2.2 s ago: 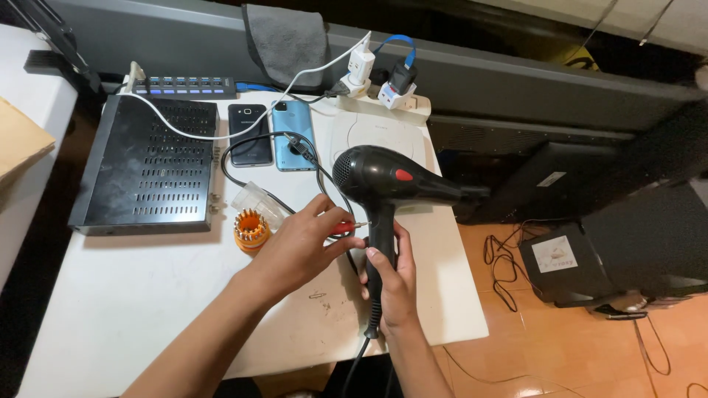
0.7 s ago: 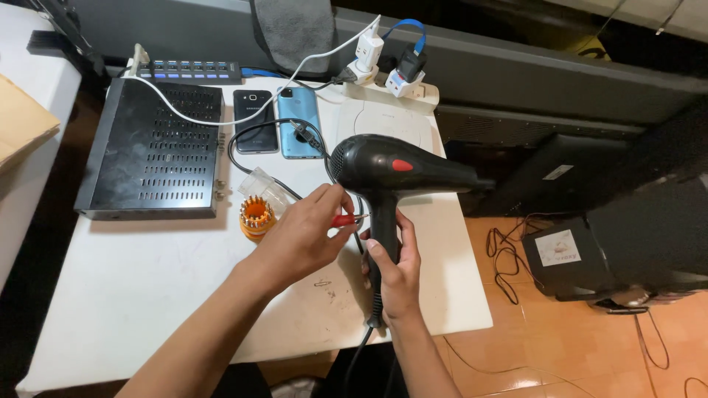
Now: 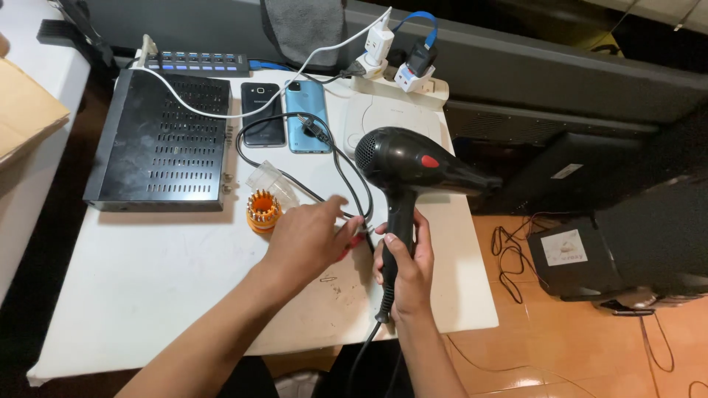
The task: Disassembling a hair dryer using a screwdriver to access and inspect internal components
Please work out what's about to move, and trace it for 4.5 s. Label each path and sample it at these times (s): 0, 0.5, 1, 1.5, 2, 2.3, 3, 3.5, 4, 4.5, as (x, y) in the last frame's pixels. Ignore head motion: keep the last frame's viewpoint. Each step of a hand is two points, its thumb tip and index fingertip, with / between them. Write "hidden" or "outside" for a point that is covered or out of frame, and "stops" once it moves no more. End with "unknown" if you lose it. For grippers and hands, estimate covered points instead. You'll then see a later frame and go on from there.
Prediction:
black hair dryer: (407, 168) (391, 165) (387, 163) (394, 163) (399, 169) (393, 173) (425, 188) (421, 171) (398, 152) (367, 154)
red-handled screwdriver: (356, 238) (333, 227) (333, 227) (333, 227) (333, 227) (333, 227) (333, 227) hidden hidden hidden
black hair dryer rear grille cover: (366, 154) (341, 159) (339, 158) (347, 154) (345, 164) (337, 171) (431, 229) (439, 174) (380, 148) (326, 149)
left hand: (354, 220)/(342, 208) (373, 198)/(350, 127) (367, 197)/(350, 128) (364, 184)/(344, 130) (370, 195)/(347, 136) (357, 199)/(347, 136) (385, 246)/(351, 170) (388, 211)/(365, 148) (385, 209)/(381, 187) (382, 217)/(376, 212)
right hand: (389, 235)/(401, 209) (377, 238)/(390, 208) (379, 237)/(389, 206) (381, 236)/(394, 204) (379, 244)/(398, 209) (376, 252)/(396, 212) (417, 273)/(394, 269) (419, 248)/(400, 226) (401, 233)/(391, 198) (375, 233)/(371, 192)

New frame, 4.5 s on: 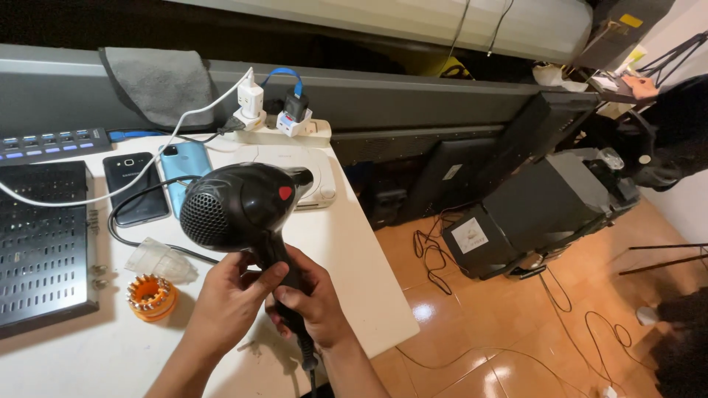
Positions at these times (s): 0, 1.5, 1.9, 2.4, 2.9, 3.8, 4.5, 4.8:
black hair dryer: (252, 210) (258, 206) (259, 205) (256, 203) (261, 204) (263, 211) (265, 208) (274, 207)
black hair dryer rear grille cover: (207, 216) (324, 208) (322, 210) (322, 212) (335, 214) (357, 241) (356, 228) (360, 228)
left hand: (283, 266)/(277, 262) (270, 267)/(244, 232) (267, 269)/(242, 232) (264, 268)/(241, 231) (267, 270)/(244, 230) (266, 263)/(255, 249) (252, 270)/(253, 260) (267, 272)/(251, 239)
right hand: (274, 288)/(266, 245) (292, 235)/(323, 181) (299, 228)/(323, 187) (305, 228)/(315, 187) (328, 214)/(325, 191) (341, 270)/(358, 209) (346, 252)/(355, 200) (357, 243)/(358, 198)

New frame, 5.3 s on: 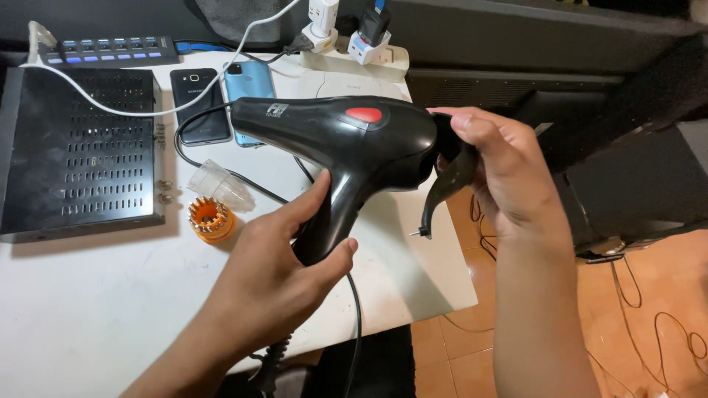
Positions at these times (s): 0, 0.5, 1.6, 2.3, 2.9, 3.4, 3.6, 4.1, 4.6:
black hair dryer: (356, 140) (319, 134) (310, 156) (304, 151) (287, 149) (289, 181) (267, 205) (261, 206) (225, 260)
black hair dryer rear grille cover: (455, 160) (413, 180) (383, 176) (378, 176) (382, 178) (394, 233) (391, 266) (391, 272) (396, 305)
left hand: (350, 245)/(329, 174) (290, 250)/(301, 172) (310, 246)/(294, 189) (293, 246)/(285, 183) (276, 253)/(262, 184) (265, 271)/(257, 212) (248, 260)/(240, 273) (244, 269)/(241, 281) (275, 286)/(252, 289)
right hand: (455, 120)/(427, 114) (421, 162)/(400, 133) (352, 232)/(368, 228) (353, 237)/(357, 229) (362, 223)/(365, 216) (366, 271)/(384, 188) (344, 317)/(383, 212) (350, 322)/(382, 217) (354, 363)/(399, 264)

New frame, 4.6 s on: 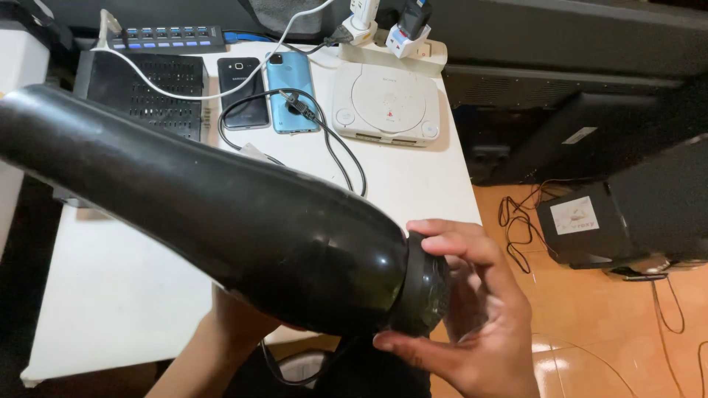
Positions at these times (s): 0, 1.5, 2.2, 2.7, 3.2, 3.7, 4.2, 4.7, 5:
black hair dryer: (260, 238) (367, 143) (354, 149) (345, 160) (343, 170) (352, 162) (346, 157) (354, 184) (334, 182)
black hair dryer rear grille cover: (425, 287) (498, 204) (462, 203) (450, 205) (445, 222) (447, 212) (456, 201) (447, 202) (411, 203)
left hand: (304, 266)/(283, 267) (322, 232)/(318, 243) (325, 232)/(317, 234) (336, 242)/(342, 227) (344, 255)/(321, 237) (346, 236)/(340, 204) (339, 229)/(337, 189) (322, 243)/(339, 244) (302, 239)/(346, 236)
right hand: (380, 338)/(430, 248) (506, 174)/(464, 182) (464, 199)/(445, 167) (443, 204)/(441, 167) (432, 211)/(425, 176) (433, 196)/(428, 167) (437, 189)/(444, 167) (464, 171)/(443, 166) (416, 179)/(414, 179)

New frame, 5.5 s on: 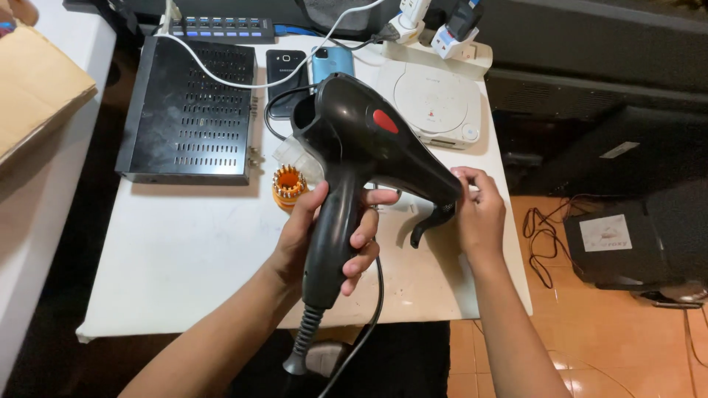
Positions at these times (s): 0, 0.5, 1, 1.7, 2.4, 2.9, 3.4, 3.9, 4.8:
black hair dryer: (360, 138) (358, 145) (393, 157) (386, 137) (378, 133) (385, 137) (390, 143) (422, 170) (430, 172)
black hair dryer rear grille cover: (440, 214) (407, 269) (407, 269) (407, 269) (440, 238) (442, 192) (454, 198) hidden hidden
left hand: (325, 184)/(396, 194) (308, 178)/(373, 197) (340, 176)/(399, 206) (377, 208)/(400, 205) (373, 203)/(396, 196) (388, 219)/(399, 189) (358, 195)/(392, 190) (381, 221)/(398, 211) (404, 193)/(397, 156)
right hand: (460, 172)/(453, 169) (428, 209)/(475, 164) (466, 187)/(547, 132) (456, 199)/(501, 170) (408, 249)/(430, 205) (416, 204)/(453, 160) (448, 224)/(496, 194) (403, 216)/(428, 207) (452, 217)/(472, 206)

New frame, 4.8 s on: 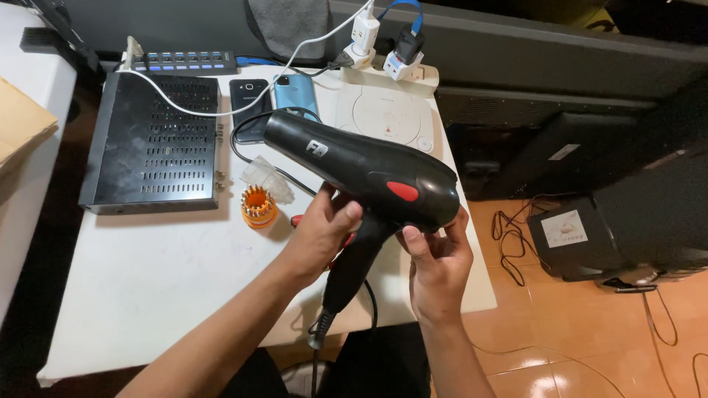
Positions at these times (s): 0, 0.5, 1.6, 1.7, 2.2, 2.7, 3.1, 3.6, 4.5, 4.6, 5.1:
black hair dryer: (382, 182) (379, 171) (369, 181) (362, 173) (367, 183) (370, 192) (374, 191) (367, 187) (378, 203) stops
left hand: (360, 203)/(354, 171) (401, 178)/(367, 157) (387, 199)/(385, 190) (380, 186)/(377, 180) (377, 202)/(372, 175) (389, 220)/(390, 216) (398, 217)/(396, 213) (385, 208)/(384, 198) (402, 230)/(392, 191) (403, 228)/(393, 192) (405, 228)/(390, 186)
right hand: (402, 219)/(419, 209) (405, 209)/(418, 197) (389, 226)/(402, 199) (395, 223)/(404, 189) (375, 240)/(398, 205) (379, 256)/(398, 232) (387, 255)/(403, 232) (430, 239)/(440, 224) (429, 207)/(429, 179) (428, 204)/(430, 178) (428, 206)/(427, 183)

